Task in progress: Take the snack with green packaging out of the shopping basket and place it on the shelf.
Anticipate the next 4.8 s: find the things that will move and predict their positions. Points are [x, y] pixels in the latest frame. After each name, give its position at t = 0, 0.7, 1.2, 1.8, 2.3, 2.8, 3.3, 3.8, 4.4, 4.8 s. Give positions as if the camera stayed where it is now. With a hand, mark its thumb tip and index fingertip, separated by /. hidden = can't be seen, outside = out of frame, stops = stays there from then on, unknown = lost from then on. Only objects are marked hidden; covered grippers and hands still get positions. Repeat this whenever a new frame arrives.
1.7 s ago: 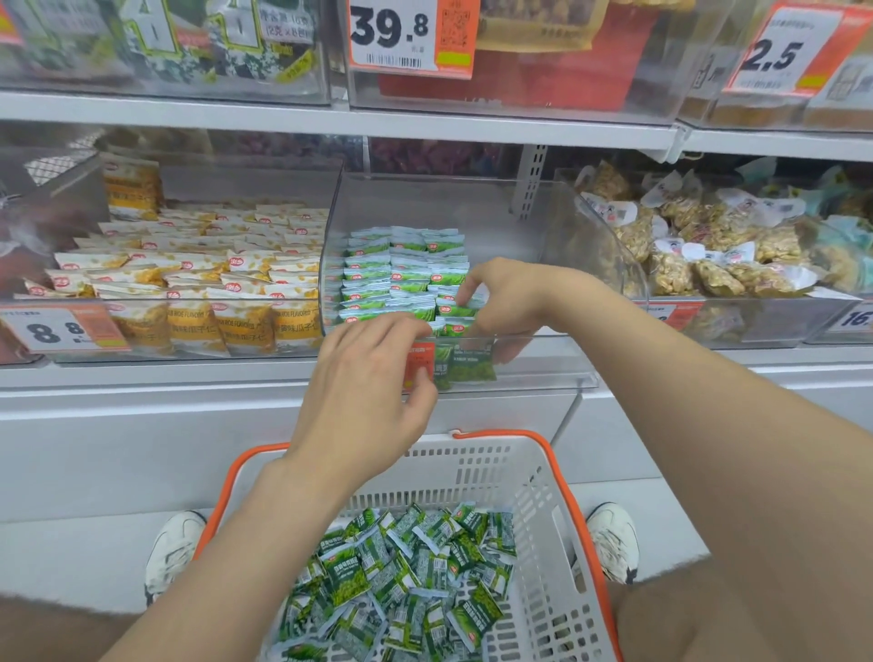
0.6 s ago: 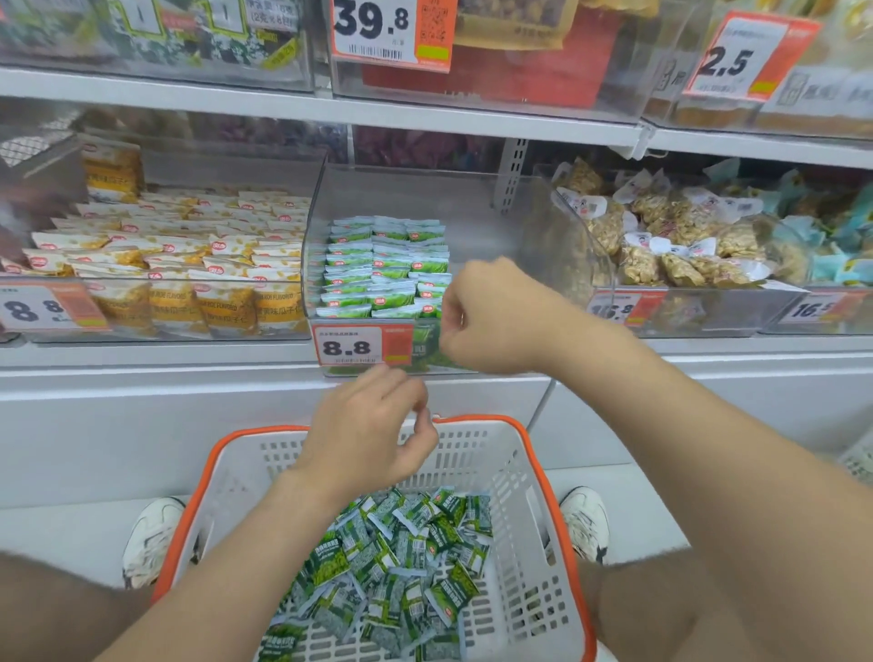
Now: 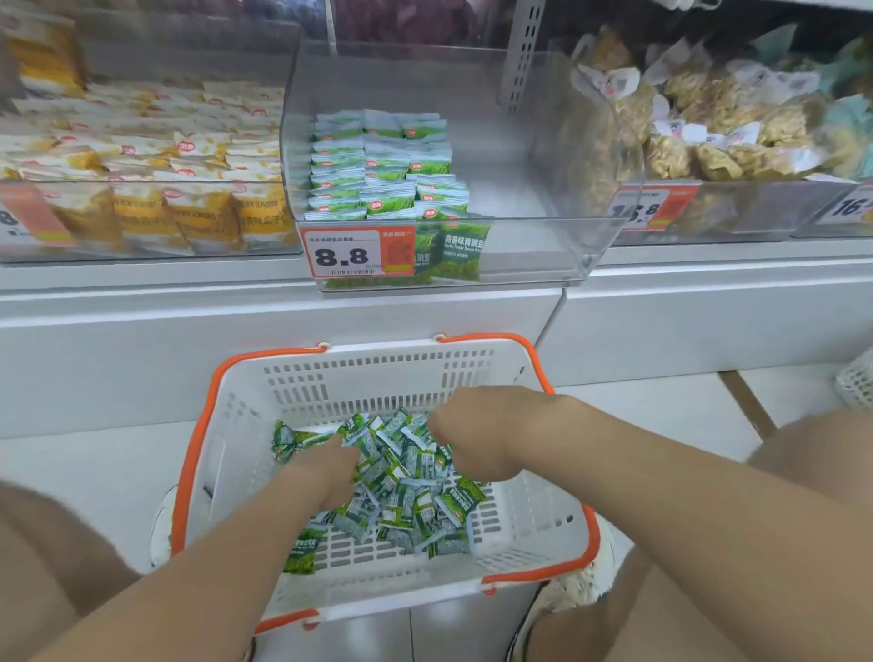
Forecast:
green pea snack packet: hidden hidden [436, 341] [448, 266] [521, 138] [501, 151] [484, 173] [457, 139] stops
left hand: [339, 479]/[347, 463] [331, 464]/[351, 433] [429, 321]/[432, 320] [440, 290]/[443, 278] [463, 209]/[452, 180] [454, 261]/[430, 197] [450, 182]/[438, 186] [459, 208]/[422, 149] [418, 231]/[412, 168] [386, 210]/[400, 212]
right hand: [470, 436]/[467, 446] [433, 386]/[434, 393] [462, 399]/[434, 317] [436, 265]/[451, 271] [514, 133]/[535, 143] [505, 155]/[531, 140] [486, 169]/[493, 145] [464, 139]/[475, 127] [476, 148]/[481, 163] [478, 216]/[484, 213]

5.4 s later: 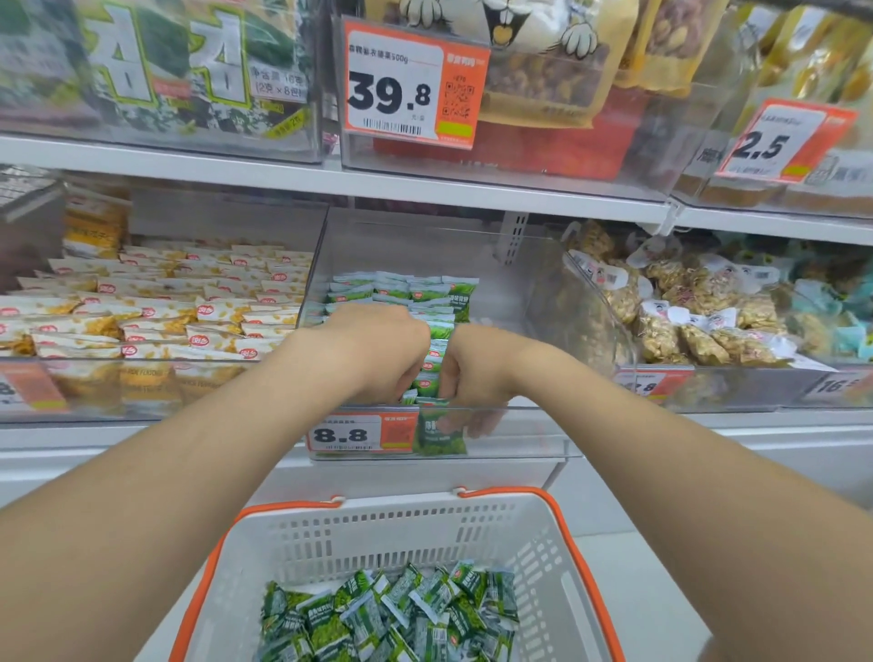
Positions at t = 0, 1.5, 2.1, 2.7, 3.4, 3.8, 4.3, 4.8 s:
green pea snack packet: hidden hidden hidden hidden [390, 551] [427, 382] [457, 340] [475, 312]
left hand: [386, 371]/[393, 386] [438, 417]/[430, 415] [417, 582]/[400, 580] [394, 561]/[384, 561] [406, 482]/[370, 491] [426, 319]/[412, 359] [409, 304]/[423, 311] [446, 364]/[433, 336]
right hand: [439, 429]/[457, 406] [479, 516]/[504, 527] [456, 642]/[453, 652] outside/[396, 661] [371, 552]/[360, 528] [413, 388]/[417, 373] [448, 339]/[450, 341] [474, 310]/[497, 305]

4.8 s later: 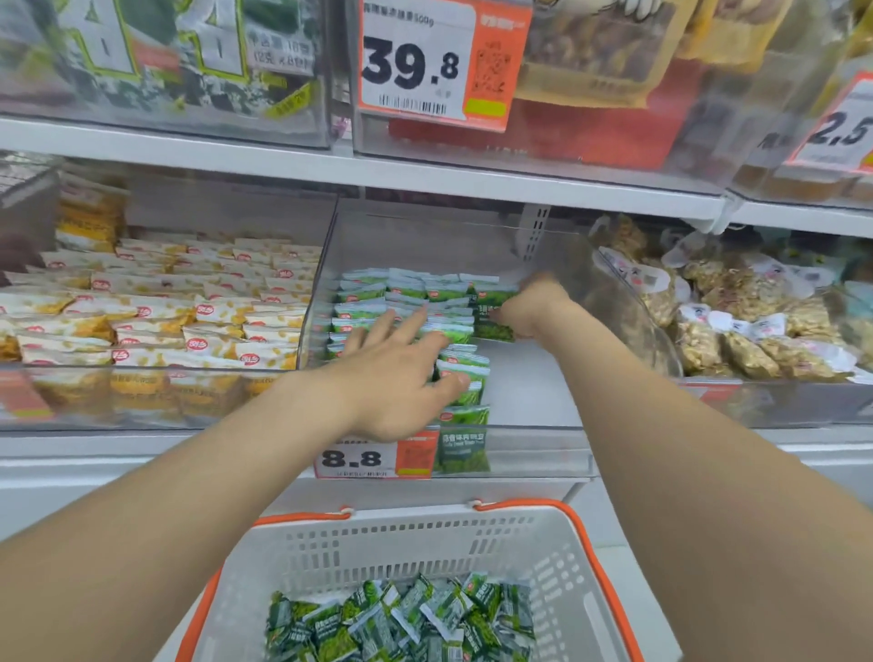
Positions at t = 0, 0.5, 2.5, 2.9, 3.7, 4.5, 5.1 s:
green pea snack packet: [494, 313] [481, 312] [476, 294] stops
green pea snack packet: hidden hidden hidden hidden [480, 496] [499, 319] [484, 319]
left hand: [465, 374]/[450, 340] [462, 379]/[449, 340] outside outside [439, 472]/[453, 459] [466, 378]/[450, 389] [453, 375]/[448, 357]
right hand: [493, 311]/[517, 305] [475, 303]/[499, 305] outside outside [466, 527]/[491, 517] [507, 322]/[519, 324] [485, 322]/[509, 318]

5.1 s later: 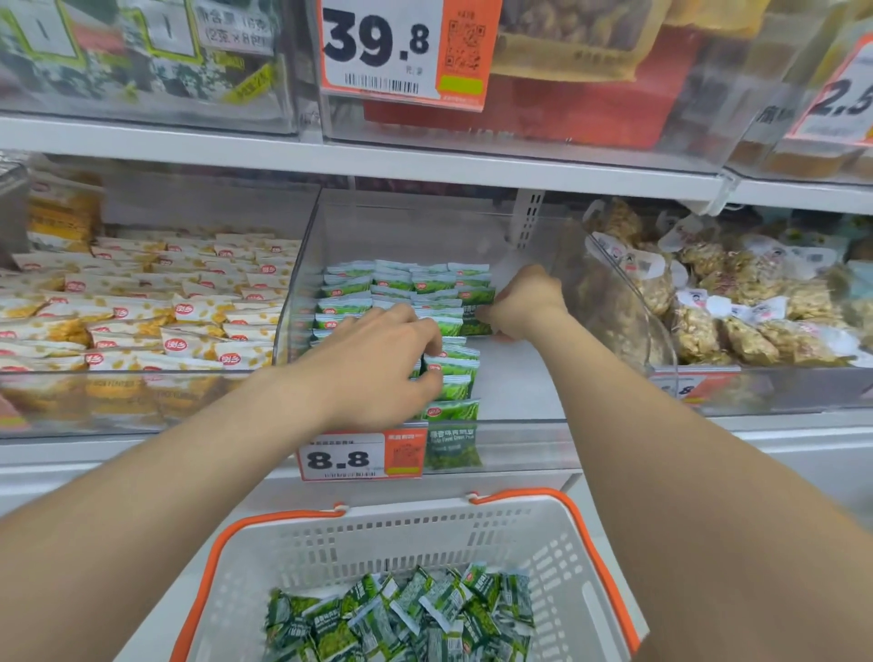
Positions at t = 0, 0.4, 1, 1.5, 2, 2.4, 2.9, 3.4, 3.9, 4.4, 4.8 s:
green pea snack packet: hidden hidden hidden hidden hidden hidden [435, 609] [444, 549] [506, 316] [478, 320] [474, 317]
left hand: [441, 370]/[436, 351] [371, 376]/[381, 359] [388, 420]/[429, 416] outside outside/[314, 653] outside/[321, 659] outside/[467, 613] [435, 489]/[440, 494] [434, 383]/[416, 389] [441, 384]/[422, 385] [439, 387]/[424, 386]
right hand: [477, 313]/[502, 308] [478, 353]/[451, 367] [482, 416]/[487, 432] outside outside outside/[441, 661] outside/[466, 604] [440, 577]/[441, 540] [497, 319]/[532, 339] [488, 319]/[512, 300] [502, 336]/[495, 329]

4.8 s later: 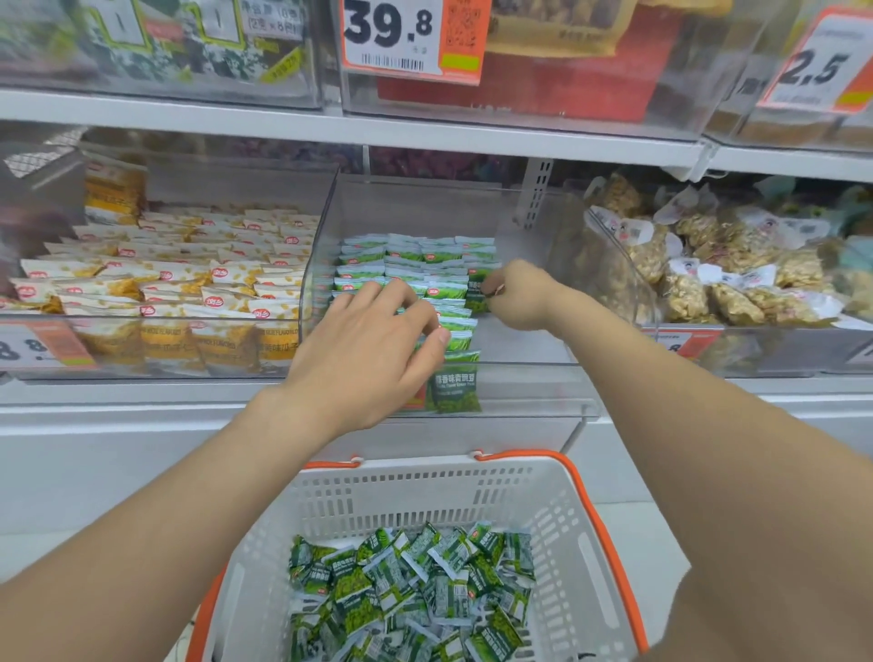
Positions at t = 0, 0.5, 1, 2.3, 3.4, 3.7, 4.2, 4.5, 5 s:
green pea snack packet: hidden hidden hidden [468, 505] [500, 284] [504, 296] [482, 294] stops
left hand: [443, 331]/[430, 337] [411, 447]/[404, 455] [304, 573]/[316, 558] [465, 532]/[458, 469] [437, 282]/[442, 284] [445, 324]/[440, 325] [438, 323]/[440, 326] [434, 327]/[423, 337] [443, 408]/[417, 423]
right hand: [504, 301]/[499, 297] [480, 465]/[494, 473] [428, 566]/[430, 580] [463, 508]/[462, 478] [486, 290]/[509, 273] [496, 299]/[522, 275] [479, 299]/[506, 284] [514, 307]/[492, 298] [484, 500]/[500, 502]

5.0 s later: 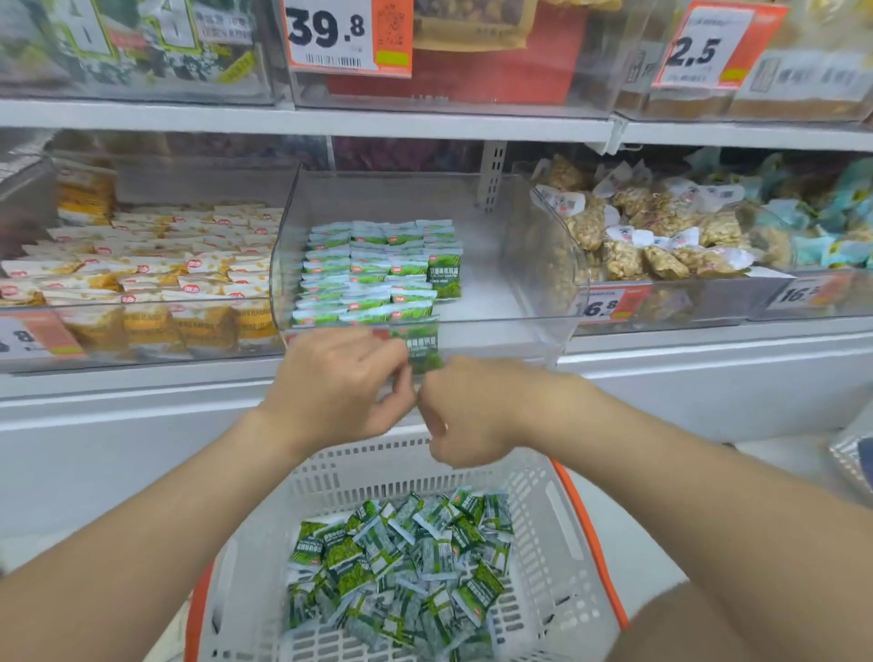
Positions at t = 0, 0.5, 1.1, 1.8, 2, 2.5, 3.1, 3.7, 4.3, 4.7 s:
green pea snack packet: hidden hidden hidden [438, 501] [441, 455] [442, 335] [469, 276] [446, 279] stops
left hand: [402, 362]/[380, 377] [324, 552]/[332, 553] [333, 570]/[336, 573] [445, 468]/[438, 461] [443, 429]/[448, 423] [418, 353]/[437, 354] [396, 311]/[391, 306] [389, 307]/[371, 330] [399, 324]/[391, 327] [369, 511]/[355, 519]
right hand: [442, 437]/[457, 438] [415, 527]/[417, 535] [403, 516]/[403, 517] [469, 484]/[424, 424] [466, 510]/[427, 411] [433, 336]/[440, 327] [469, 278]/[487, 263] [446, 280]/[474, 247] [450, 312]/[450, 327] [446, 508]/[442, 512]

